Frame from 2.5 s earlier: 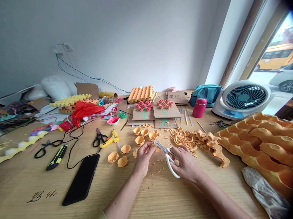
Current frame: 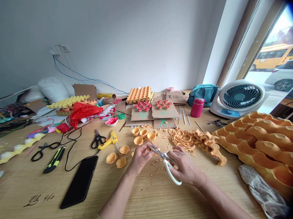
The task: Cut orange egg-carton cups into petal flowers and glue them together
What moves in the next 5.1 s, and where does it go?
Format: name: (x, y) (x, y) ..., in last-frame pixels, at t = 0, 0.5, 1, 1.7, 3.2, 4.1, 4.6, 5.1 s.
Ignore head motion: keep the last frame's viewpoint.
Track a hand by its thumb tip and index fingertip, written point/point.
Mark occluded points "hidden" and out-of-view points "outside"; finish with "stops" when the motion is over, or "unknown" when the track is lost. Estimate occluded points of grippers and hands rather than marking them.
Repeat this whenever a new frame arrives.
white-handled scissors: (165, 158) (166, 156) (170, 150) (170, 150) (174, 147) (166, 157) stops
orange egg-carton petal cup: (153, 150) (154, 150) (161, 162) (161, 162) (161, 152) (153, 144) (152, 145) (153, 147)
left hand: (156, 151)/(156, 153) (156, 150)/(156, 151) (168, 164)/(162, 158) (166, 162)/(163, 155) (165, 158)/(161, 145) (156, 149)/(151, 140) (155, 149)/(150, 138) (158, 151)/(152, 141)
right hand: (165, 165)/(172, 167) (166, 160)/(171, 164) (164, 160)/(167, 157) (164, 159)/(167, 157) (165, 155)/(168, 151) (163, 160)/(166, 164) (162, 163)/(163, 165) (162, 163)/(163, 166)

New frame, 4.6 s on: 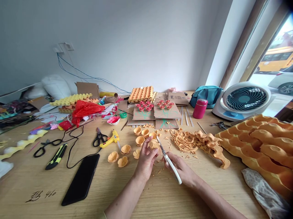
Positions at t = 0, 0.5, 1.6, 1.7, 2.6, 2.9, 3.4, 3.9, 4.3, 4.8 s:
white-handled scissors: (168, 159) (167, 159) (168, 159) (168, 159) (178, 147) (178, 147) (172, 153) (173, 151) (167, 156) (167, 156)
orange egg-carton petal cup: (154, 145) (155, 147) (154, 146) (154, 145) (163, 149) (165, 153) (162, 153) (159, 151) (154, 148) (156, 150)
left hand: (158, 149)/(152, 138) (161, 151)/(154, 141) (157, 148)/(152, 138) (156, 148)/(151, 138) (166, 155)/(161, 142) (167, 156)/(163, 143) (162, 152)/(161, 142) (161, 150)/(160, 148) (156, 146)/(156, 147) (160, 149)/(159, 149)
right hand: (164, 163)/(165, 166) (165, 163)/(165, 167) (165, 162)/(168, 168) (165, 163)/(169, 168) (168, 156)/(170, 151) (169, 158)/(171, 153) (168, 157)/(172, 163) (169, 155)/(174, 161) (169, 161)/(172, 163) (168, 161)/(169, 160)

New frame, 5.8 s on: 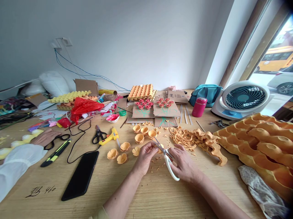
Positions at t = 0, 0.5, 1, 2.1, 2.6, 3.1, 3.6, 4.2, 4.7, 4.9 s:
white-handled scissors: (166, 155) (166, 156) (166, 156) (173, 145) (176, 143) (175, 143) (173, 146) (169, 151) (166, 156) (166, 156)
orange egg-carton petal cup: (156, 148) (155, 147) (154, 147) (159, 157) (162, 154) (161, 152) (162, 149) (156, 144) (153, 143) (154, 143)
left hand: (160, 148)/(160, 147) (159, 147)/(159, 147) (156, 148)/(157, 148) (164, 158)/(163, 150) (167, 163)/(165, 143) (166, 156)/(162, 140) (167, 155)/(163, 143) (161, 148)/(156, 139) (157, 145)/(152, 136) (158, 146)/(152, 137)
right hand: (167, 160)/(172, 162) (167, 160)/(171, 163) (167, 161)/(171, 164) (167, 154)/(169, 152) (169, 151)/(170, 147) (169, 152)/(169, 147) unknown

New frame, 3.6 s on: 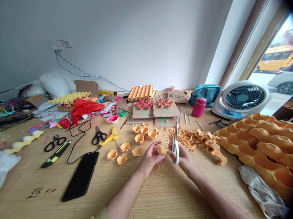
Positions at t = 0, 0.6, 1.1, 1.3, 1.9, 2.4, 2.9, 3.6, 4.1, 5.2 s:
white-handled scissors: (172, 147) (169, 151) (165, 156) (165, 156) (166, 156) (166, 156) (166, 156) (169, 150) (177, 143) (170, 154)
orange egg-carton petal cup: (162, 150) (156, 144) (153, 143) (153, 143) (155, 145) (154, 144) (152, 142) (154, 142) (162, 150) (159, 151)
left hand: (167, 156)/(163, 143) (160, 149)/(155, 139) (157, 146)/(152, 137) (157, 147)/(152, 137) (159, 148)/(154, 139) (159, 148)/(153, 138) (157, 146)/(151, 137) (156, 145)/(152, 137) (162, 150)/(161, 143) (159, 151)/(160, 141)

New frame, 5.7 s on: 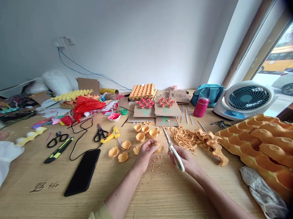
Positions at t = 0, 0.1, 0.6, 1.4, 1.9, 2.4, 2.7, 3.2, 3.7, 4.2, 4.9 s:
white-handled scissors: (172, 149) (171, 150) (167, 152) (166, 154) (167, 155) (166, 155) (166, 156) (169, 150) (172, 145) (177, 142) (172, 149)
orange egg-carton petal cup: (157, 147) (157, 146) (156, 146) (158, 147) (158, 147) (157, 147) (156, 146) (158, 148) (162, 159) (164, 155) (158, 146)
left hand: (159, 146)/(158, 144) (158, 145)/(156, 143) (157, 143)/(156, 143) (161, 146)/(161, 146) (161, 146)/(161, 146) (160, 146)/(160, 145) (160, 146)/(160, 146) (159, 146)/(158, 146) (170, 161)/(167, 151) (172, 164)/(167, 145) (163, 150)/(159, 139)
right hand: (169, 152)/(171, 158) (167, 154)/(172, 159) (167, 156)/(170, 158) (167, 159)/(168, 158) (168, 160)/(172, 161) (167, 160)/(173, 162) (167, 161)/(173, 163) (168, 153)/(174, 159) (167, 155)/(169, 152) (169, 152)/(171, 147) (168, 153)/(170, 156)

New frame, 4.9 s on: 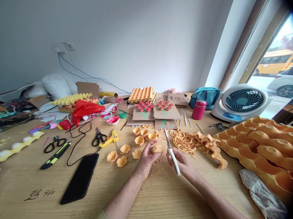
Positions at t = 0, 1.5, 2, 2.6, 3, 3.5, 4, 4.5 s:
white-handled scissors: (171, 152) (166, 159) (167, 159) (167, 160) (172, 151) (176, 148) (177, 145) (177, 146)
orange egg-carton petal cup: (157, 150) (154, 148) (153, 148) (152, 146) (156, 149) (161, 153) (162, 150) (164, 154)
left hand: (162, 153)/(158, 142) (159, 151)/(155, 142) (158, 150)/(153, 140) (156, 151)/(153, 138) (160, 154)/(157, 140) (163, 157)/(163, 145) (162, 154)/(161, 146) (165, 159)/(166, 145)
right hand: (167, 157)/(169, 160) (164, 163)/(166, 168) (164, 163)/(169, 168) (164, 166)/(170, 170) (167, 160)/(167, 158) (167, 159)/(169, 153) (168, 155)/(170, 150) (169, 156)/(168, 150)

